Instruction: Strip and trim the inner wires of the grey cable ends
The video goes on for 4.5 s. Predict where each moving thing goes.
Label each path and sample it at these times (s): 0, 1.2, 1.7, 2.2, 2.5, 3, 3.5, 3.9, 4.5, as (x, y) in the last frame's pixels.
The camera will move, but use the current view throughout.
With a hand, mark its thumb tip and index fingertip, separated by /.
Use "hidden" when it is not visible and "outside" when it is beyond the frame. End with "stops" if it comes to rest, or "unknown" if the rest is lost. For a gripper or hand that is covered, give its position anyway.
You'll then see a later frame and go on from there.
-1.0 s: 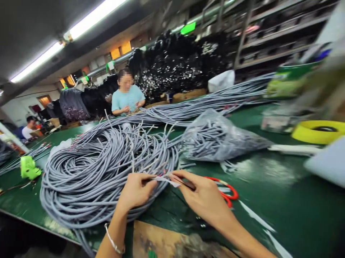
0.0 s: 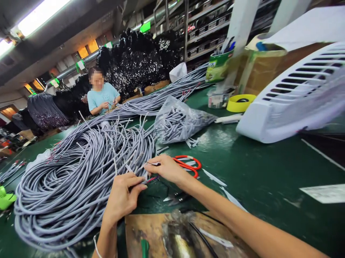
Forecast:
black thread snips: (154, 164) hidden hidden (164, 174) (163, 153) (143, 176) (151, 182) (161, 175) (159, 174)
grey cable with exposed coloured wires: (142, 182) hidden hidden (140, 179) (121, 191) (131, 188) (135, 187) (141, 174) (140, 172)

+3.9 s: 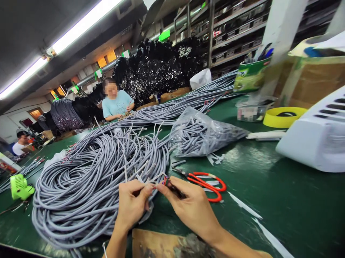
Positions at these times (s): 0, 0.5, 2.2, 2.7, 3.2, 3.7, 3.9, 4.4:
black thread snips: (176, 190) (173, 188) (188, 208) stops
red-handled scissors: (203, 183) (203, 183) (193, 187) (177, 177) (173, 186) (164, 191) (163, 195) (175, 180)
grey cable with exposed coloured wires: (154, 186) (152, 183) (142, 176) (139, 176) (138, 179) (145, 182) (145, 181) (149, 201)
left hand: (152, 183)/(157, 197) (149, 180)/(156, 183) (143, 180)/(145, 179) (135, 177)/(142, 177) (134, 180)/(142, 179) (141, 182)/(151, 189) (141, 181)/(148, 197) (146, 203)/(154, 198)
right hand: (156, 183)/(166, 199) (154, 183)/(152, 191) (199, 190)/(193, 184) (167, 171)/(176, 173) (160, 179)/(171, 185) (155, 185)/(155, 187) (154, 186)/(158, 191) (165, 171)/(175, 179)

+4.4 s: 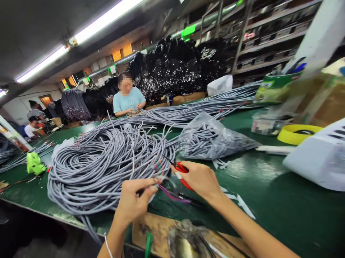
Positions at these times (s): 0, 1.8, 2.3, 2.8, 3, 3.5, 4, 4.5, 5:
red-handled scissors: (181, 172) (207, 181) stops
grey cable: hidden (110, 218) (136, 191) (155, 170) (160, 172) (162, 175) (152, 170) stops
left hand: (154, 185)/(161, 182) (108, 236)/(108, 236) unknown
right hand: (172, 164)/(180, 173) (171, 169)/(172, 165) (175, 166)/(174, 167) (194, 171)/(184, 164) (172, 160)/(168, 161) (162, 164)/(166, 171) (162, 172)/(159, 178) (160, 172)/(158, 184) (163, 173)/(164, 186)

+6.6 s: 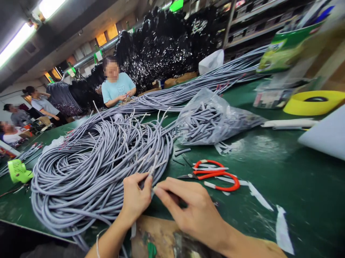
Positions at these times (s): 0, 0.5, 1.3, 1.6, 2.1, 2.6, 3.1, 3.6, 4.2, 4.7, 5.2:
red-handled scissors: (212, 175) (212, 175) (212, 175) (212, 175) (205, 173) (200, 172) (170, 184) (168, 192) (172, 196) (174, 200) (180, 198)
grey cable: (151, 173) (149, 173) (147, 169) (151, 172) (155, 179) (138, 174) (131, 167) (142, 173) (148, 175) (149, 177) (147, 179)
left hand: (150, 178)/(156, 179) (148, 179)/(153, 175) (147, 175)/(152, 173) (146, 178)/(152, 172) (156, 182)/(158, 188) (139, 174)/(140, 171) (128, 170)/(134, 169) (139, 177)/(146, 171) (142, 179)/(151, 174) (145, 182)/(153, 175) (145, 183)/(154, 177)
right hand: (158, 185)/(156, 195) (157, 174)/(157, 185) (143, 229)/(143, 235) (170, 161)/(173, 176) (184, 168)/(185, 173) (214, 175)/(198, 173) (154, 182)/(165, 180) (157, 190)/(161, 187) (159, 190)/(163, 190) (160, 195)/(171, 197) (160, 190)/(177, 200)

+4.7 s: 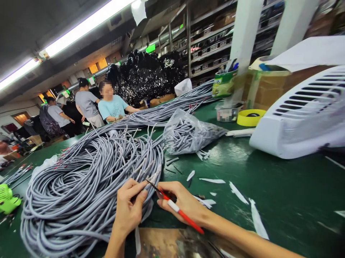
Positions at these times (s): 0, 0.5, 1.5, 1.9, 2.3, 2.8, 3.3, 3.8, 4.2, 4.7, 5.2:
black thread snips: (187, 203) (187, 203) (187, 203) (187, 203) (187, 203) (187, 203) (187, 203) (187, 203) (187, 203) (179, 199) (162, 204)
red-handled scissors: (172, 204) (177, 201) (195, 188) (199, 186) stops
grey cable: (149, 184) (147, 186) (124, 187) (121, 180) (114, 191) (124, 195) (128, 197) (129, 196) (130, 195) (118, 181) (118, 191)
left hand: (146, 189)/(152, 182) (146, 189)/(153, 184) (124, 193)/(128, 187) (120, 188)/(124, 181) (114, 194)/(120, 187) (123, 197)/(133, 209) (128, 201)/(135, 215) (129, 200)/(137, 212) (129, 200)/(137, 208) (119, 187)/(124, 185) (118, 198)/(125, 196)
right hand: (160, 201)/(169, 202) (159, 196)/(175, 204) (188, 178)/(189, 182) (131, 169)/(129, 175) (110, 193)/(122, 205) (120, 185)/(129, 202) (126, 189)/(134, 201) (125, 186)/(136, 201) (125, 185)/(138, 201) (185, 200)/(181, 199) (168, 204)/(152, 198)

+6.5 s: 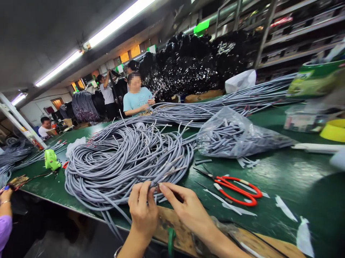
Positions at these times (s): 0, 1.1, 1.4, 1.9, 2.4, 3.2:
black thread snips: (171, 193) (176, 200) (175, 203) (169, 178) (179, 195) (178, 200)
grey cable: (153, 186) (151, 191) (149, 195) (154, 195) (158, 193) (158, 190)
left hand: (149, 188)/(151, 183) (149, 183)/(156, 196) (150, 183)/(150, 201) (150, 199)/(153, 214) (162, 195)/(164, 204) (156, 195)/(161, 192)
right hand: (158, 186)/(151, 192) (161, 192)/(155, 195) (158, 193)/(156, 204) (154, 175)/(161, 191) (160, 184)/(161, 187) (171, 196)/(160, 195)

